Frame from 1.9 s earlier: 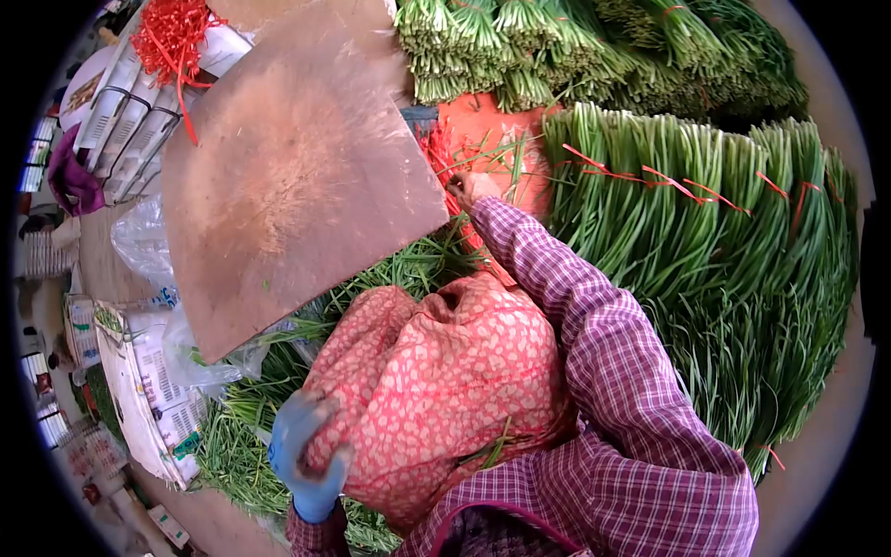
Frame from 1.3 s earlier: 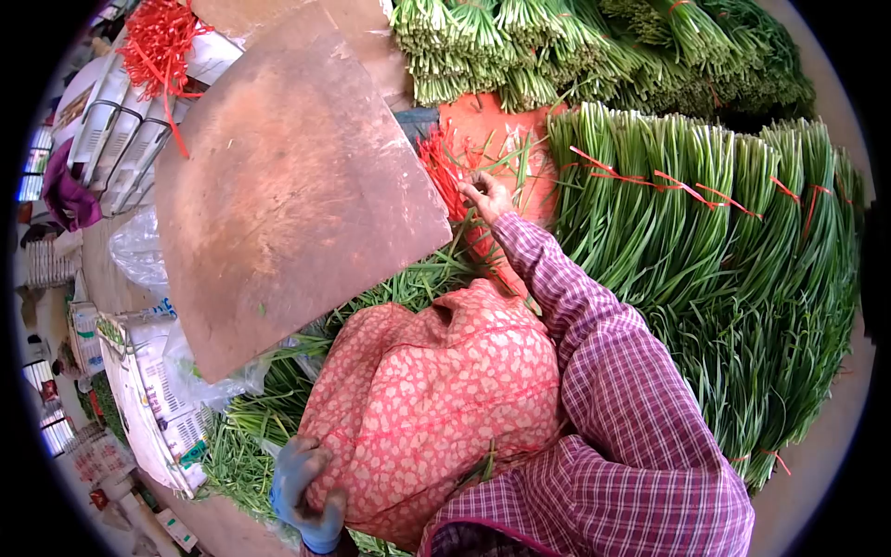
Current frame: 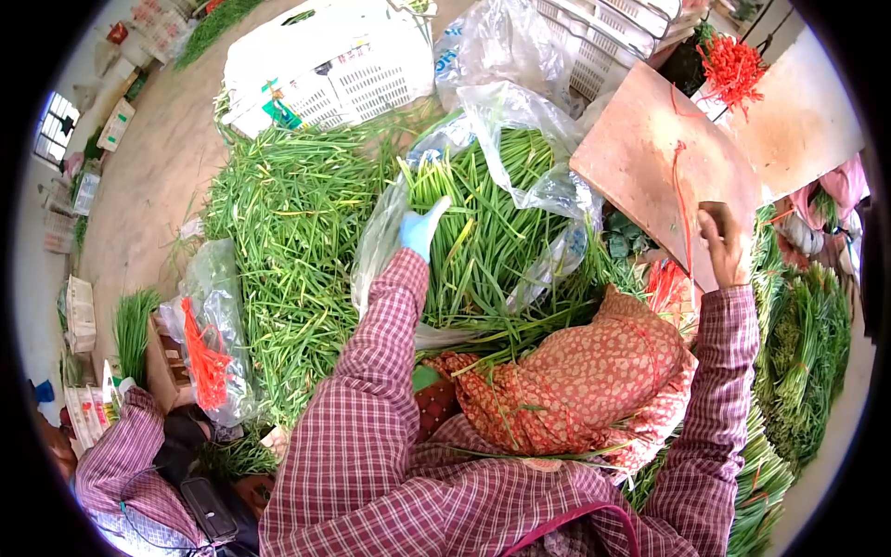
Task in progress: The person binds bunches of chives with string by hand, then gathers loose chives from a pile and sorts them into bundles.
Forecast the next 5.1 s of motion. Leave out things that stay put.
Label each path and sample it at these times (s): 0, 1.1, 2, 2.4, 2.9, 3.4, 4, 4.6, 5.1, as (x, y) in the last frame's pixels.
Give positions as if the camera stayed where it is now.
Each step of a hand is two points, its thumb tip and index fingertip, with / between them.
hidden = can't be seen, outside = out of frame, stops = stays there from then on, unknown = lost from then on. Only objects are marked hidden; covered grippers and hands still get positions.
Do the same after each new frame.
bunch of green chives: (452, 223) (396, 246) (401, 251) (404, 253) (406, 253) (404, 246) (356, 133) (306, 241) (315, 277)
loose chive stalk: hidden hidden hidden hidden (475, 103) (452, 221) (438, 109) (420, 247) (529, 155)
left hand: (448, 200)/(414, 215) (391, 250)/(402, 236) (399, 270)/(399, 250) (403, 279)/(420, 253) (390, 279)/(416, 253) (400, 258)/(406, 239) (350, 250)/(327, 138) (333, 324)/(322, 264) (322, 349)/(326, 301)
right hand: (703, 212)/(702, 209) (455, 200)/(476, 187) (399, 227)/(414, 213) (466, 137)/(471, 149) (510, 31)/(503, 45) (423, 236)/(453, 199) (331, 164)/(376, 101) (409, 109)/(379, 132) (558, 24)/(521, 55)

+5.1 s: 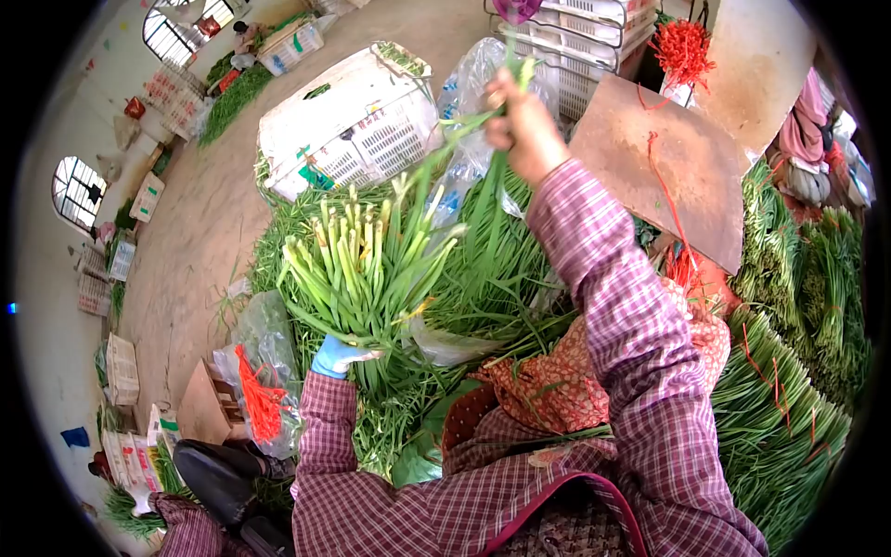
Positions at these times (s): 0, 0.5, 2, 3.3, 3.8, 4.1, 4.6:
bunch of green chives: (365, 292) (340, 297) (337, 317) (367, 308) (371, 309) (374, 309) (373, 302)
loose chive stalk: (498, 160) (477, 237) (487, 188) (401, 195) (420, 243) (421, 242) (390, 261)
left hand: (374, 351)/(375, 313) (357, 359)/(353, 320) (348, 351)/(356, 336) (382, 360)/(384, 323) (391, 356)/(392, 324) (400, 358)/(398, 316) (400, 341)/(390, 312)
right hand: (493, 73)/(478, 99) (449, 258)/(466, 246) (451, 192)/(455, 180) (378, 208)/(388, 192) (371, 263)/(366, 240) (385, 263)/(386, 242) (360, 279)/(392, 258)

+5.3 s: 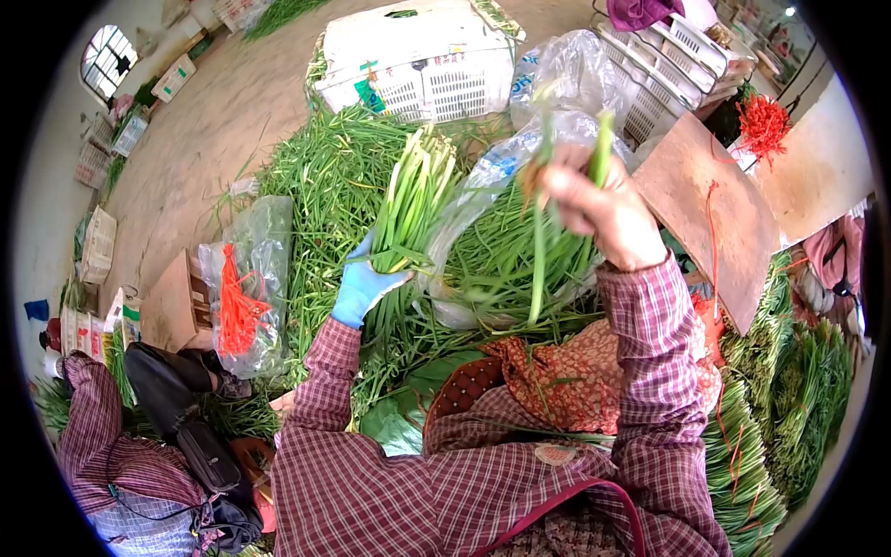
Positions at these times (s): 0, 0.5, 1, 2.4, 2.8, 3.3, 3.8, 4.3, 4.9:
bunch of green chives: (406, 223) (407, 209) (400, 214) (405, 220) (403, 220) (390, 228) (412, 229) (455, 240) (506, 242)
loose chive stalk: (599, 167) (500, 197) (520, 166) (492, 184) (566, 167) (568, 196) (558, 234) hidden hidden
left hand: (413, 278)/(395, 229) (400, 239)/(376, 188) (374, 236)/(374, 184) (370, 232)/(391, 188) (373, 238)/(381, 190) (386, 268)/(396, 259) (402, 280)/(420, 264) (444, 300)/(466, 289) (493, 298)/(504, 283)
right hand: (559, 158)/(545, 173) (465, 200)/(468, 211) (481, 170)/(498, 157) (465, 187)/(494, 187) (543, 162)/(555, 166) (541, 196)/(539, 197) (539, 191)/(515, 210) (587, 184)/(537, 195) (585, 138)/(552, 142)

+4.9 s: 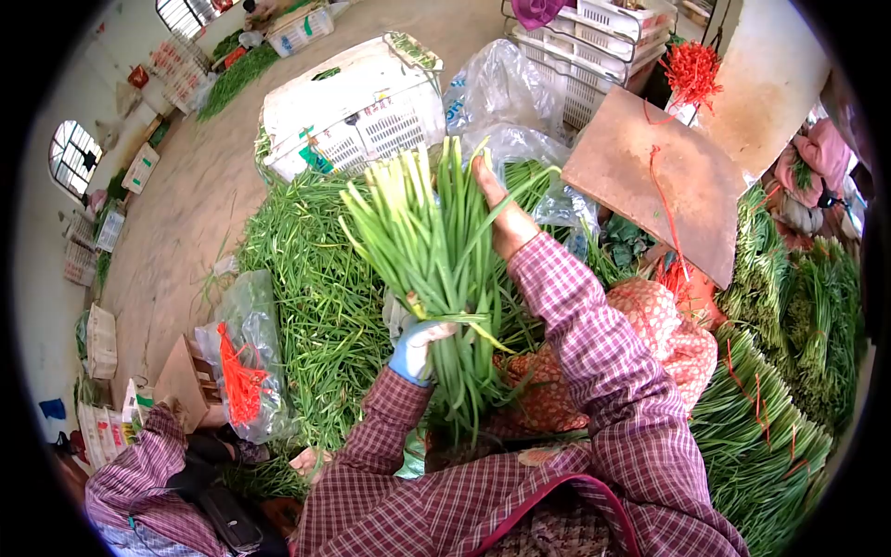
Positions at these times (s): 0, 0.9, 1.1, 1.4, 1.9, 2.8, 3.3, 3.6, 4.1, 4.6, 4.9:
bunch of green chives: (439, 272) (532, 305) (525, 301) (496, 298) (491, 289) (396, 250) (382, 246) (381, 251) (388, 278) (396, 278) (387, 276)
left hand: (443, 324)/(455, 308) (467, 370)/(474, 328) (400, 271)/(381, 250) (467, 242)/(456, 207) (448, 230)/(446, 198) (273, 161)/(274, 147) (312, 161)/(308, 146) (329, 175)/(318, 145) (291, 200)/(299, 182) (314, 210)/(318, 195) (335, 179)/(330, 159)
right hand: (476, 157)/(462, 167) (531, 220)/(482, 216) (515, 223)/(475, 213) (457, 224)/(449, 198) (461, 207)/(457, 178) (406, 197)/(411, 154) (362, 208)/(381, 178) (369, 210)/(375, 185) (371, 253)/(375, 221) (398, 236)/(403, 232) (355, 256)/(379, 220)

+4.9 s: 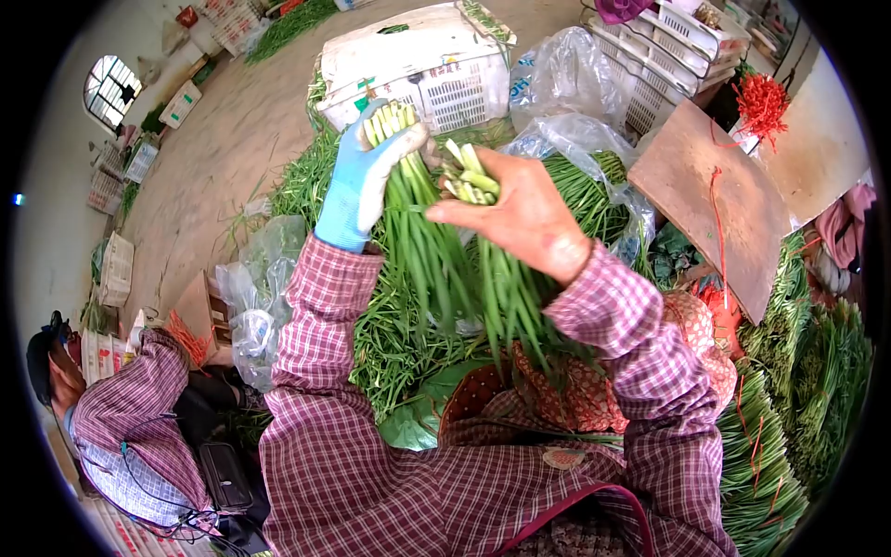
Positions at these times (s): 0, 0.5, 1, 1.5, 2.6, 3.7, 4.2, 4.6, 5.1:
bunch of green chives: (459, 244) (463, 244) (470, 266) (458, 246) (516, 346) (450, 193) (374, 162) (524, 191) (606, 306)
left hand: (420, 129)/(412, 108) (444, 138)/(446, 131) (436, 194)/(450, 193) (348, 131)/(376, 112) (444, 250)/(491, 205) (453, 88)/(439, 68) (523, 141)/(531, 114) (670, 254)/(677, 242) (664, 423)/(666, 416)
right hand: (432, 216)/(459, 182) (453, 194)/(467, 177) (482, 194)/(492, 180) (464, 141)/(477, 115) (469, 260)/(457, 206) (458, 215)/(486, 198) (576, 248)/(592, 172) (584, 248)/(591, 192) (687, 312)/(683, 293)

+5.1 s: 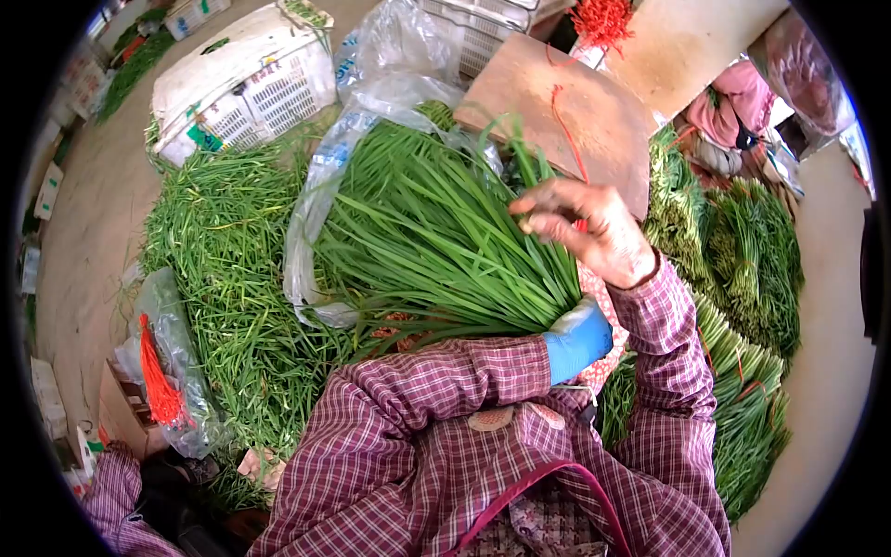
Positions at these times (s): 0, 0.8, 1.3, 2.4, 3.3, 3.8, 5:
bunch of green chives: (466, 251) (473, 241) (508, 203) (780, 126) (586, 143) (596, 135) (589, 125)
left hand: (576, 346)/(575, 338) (580, 348)/(582, 340) (557, 158)/(564, 137) unknown
right hand: (535, 226)/(523, 208) (568, 180)/(553, 126) (621, 133)/(643, 105) unknown

